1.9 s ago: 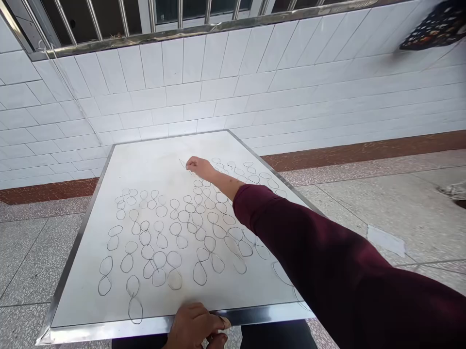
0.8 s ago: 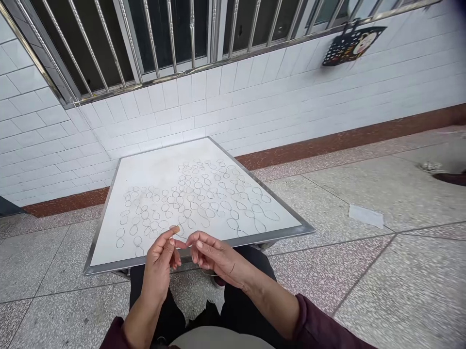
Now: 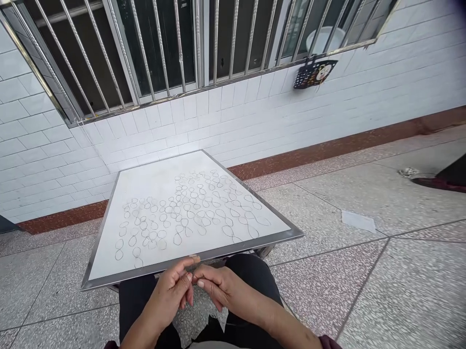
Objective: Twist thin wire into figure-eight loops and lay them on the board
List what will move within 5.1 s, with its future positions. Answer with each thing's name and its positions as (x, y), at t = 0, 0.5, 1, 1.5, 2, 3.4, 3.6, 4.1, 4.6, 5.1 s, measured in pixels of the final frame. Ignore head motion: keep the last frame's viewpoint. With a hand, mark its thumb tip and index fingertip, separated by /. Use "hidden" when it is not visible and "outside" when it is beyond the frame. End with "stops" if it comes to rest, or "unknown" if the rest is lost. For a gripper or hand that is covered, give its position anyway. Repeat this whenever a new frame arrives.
thin wire strand: (194, 279) (196, 306) (177, 276) (188, 273) (192, 282) (185, 280) (191, 286) (188, 269) stops
left hand: (192, 269)/(197, 259) (195, 307)/(203, 282) (147, 259)/(149, 243) (173, 248)/(181, 242) (195, 284)/(205, 261) (180, 279)/(153, 243) (186, 286)/(182, 262) (174, 277)/(184, 259) (178, 283)/(184, 263) (183, 293)/(200, 276)
right hand: (196, 280)/(193, 292) (203, 308)/(203, 317) (210, 272)/(206, 281) (202, 274)/(198, 284) (194, 286)/(196, 297) (185, 275)/(183, 286) (181, 286)/(179, 293) (186, 279)/(187, 276) (196, 261)/(193, 264) (203, 250)/(198, 259)

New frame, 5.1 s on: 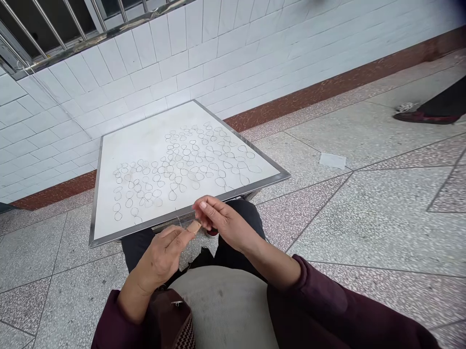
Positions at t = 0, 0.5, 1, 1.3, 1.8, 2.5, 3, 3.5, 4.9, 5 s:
thin wire strand: (185, 219) (185, 224) (197, 237) (191, 222) (191, 226) (190, 228) (195, 226) (190, 224) (180, 225) (179, 225)
left hand: (182, 240)/(198, 226) (184, 249)/(172, 215) (191, 245)/(193, 222) (184, 236)/(185, 215) (185, 234)/(191, 215) (178, 228)/(190, 213) (183, 230)/(194, 216) (184, 225)/(191, 208) (175, 224)/(162, 203) (176, 225)/(160, 204)
right hand: (199, 202)/(194, 211) (189, 220)/(185, 222) (189, 217)/(190, 223) (193, 217)/(191, 219) (191, 221)/(193, 222) (189, 229)/(187, 218) (190, 225)/(190, 218) (190, 223)/(193, 219) (184, 233)/(179, 230) (183, 235)/(177, 232)

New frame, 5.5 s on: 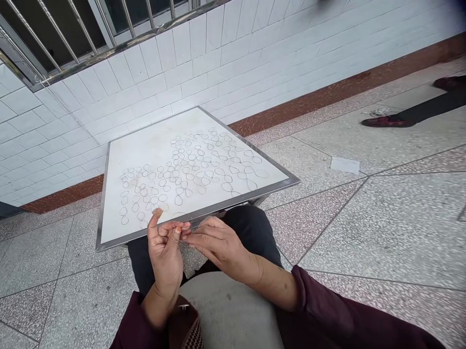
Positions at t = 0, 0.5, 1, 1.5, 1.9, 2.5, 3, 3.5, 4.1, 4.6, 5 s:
thin wire strand: (180, 231) (174, 219) (176, 219) (178, 221) (182, 227) (183, 229) (187, 230) (188, 233) (189, 235) stops
left hand: (176, 225)/(160, 210) (168, 225)/(156, 213) (170, 225)/(157, 214) (172, 228)/(160, 217) (177, 229)/(163, 217) (178, 229)/(166, 217) (180, 230)/(168, 214) (185, 230)/(173, 214) (187, 230)/(180, 217) stops
right hand: (190, 243)/(180, 239) (192, 229)/(187, 231) (190, 224)/(191, 225) (187, 226)/(187, 226) (187, 231)/(186, 228) (188, 230)/(188, 230) (188, 229)/(193, 230) (189, 233)/(192, 234) (193, 235)/(190, 227) (195, 237)/(186, 238) (194, 234)/(187, 238)

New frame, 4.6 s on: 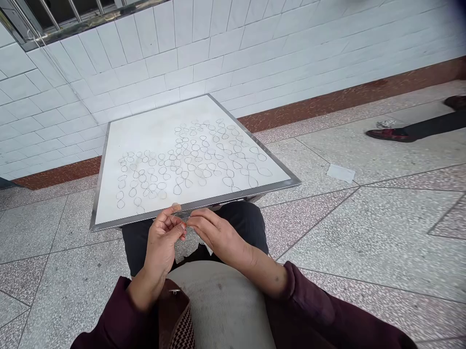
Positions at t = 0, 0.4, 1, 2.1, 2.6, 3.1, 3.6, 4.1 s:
thin wire strand: (186, 225) (186, 225) (186, 225) (184, 227) (185, 226) (180, 229) (172, 229) (168, 231)
left hand: (187, 222)/(180, 207) (185, 221)/(181, 208) (189, 222)/(185, 208) (184, 221)/(178, 210) (184, 223)/(179, 215) (180, 226)/(176, 217) (166, 226)/(163, 216) (166, 229)/(163, 216)
right hand: (194, 226)/(185, 226) (193, 223)/(186, 227) (193, 225)/(185, 228) (189, 228)/(185, 228) (192, 227)/(188, 226) (187, 227)/(182, 227) (181, 228)/(176, 231) (176, 228)/(170, 229)

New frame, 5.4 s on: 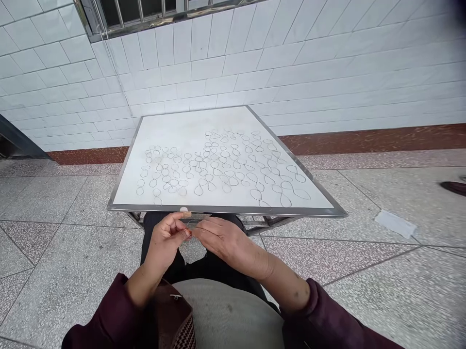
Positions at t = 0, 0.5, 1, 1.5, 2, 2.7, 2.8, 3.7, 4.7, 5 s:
thin wire strand: (190, 232) (194, 228) (198, 222) (199, 222) (200, 222) (197, 225) (198, 226) (197, 231) (191, 230) (191, 229)
left hand: (191, 230)/(190, 215) (193, 225)/(187, 208) (189, 222)/(184, 209) (192, 222)/(194, 214) (198, 226)/(194, 215) (200, 226)/(195, 213) (200, 227)/(195, 213) (204, 235)/(199, 218) (195, 225)/(183, 210) (191, 224)/(183, 210)
right hand: (199, 235)/(194, 241) (199, 229)/(194, 233) (209, 219)/(205, 212) (205, 217)/(205, 220) (206, 216)/(201, 217) (200, 226)/(199, 221) (199, 226)/(198, 222) (203, 228)/(203, 231) (192, 231)/(195, 227) (188, 235)/(193, 231)

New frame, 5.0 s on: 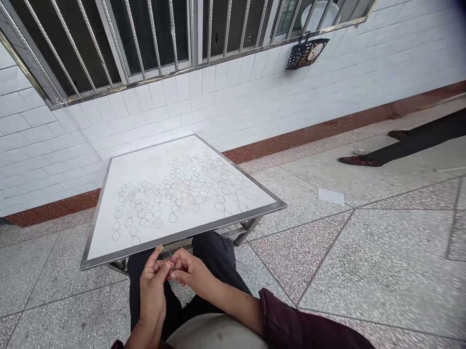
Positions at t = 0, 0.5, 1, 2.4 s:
thin wire strand: (170, 265) (177, 258) (178, 248) (171, 224)
left hand: (168, 259)/(160, 246) (177, 258)/(166, 240) (179, 252)/(169, 238) (168, 228)/(167, 222)
right hand: (167, 274)/(174, 266) (176, 253)/(180, 261) (181, 239)/(186, 249) (171, 215)/(172, 222)

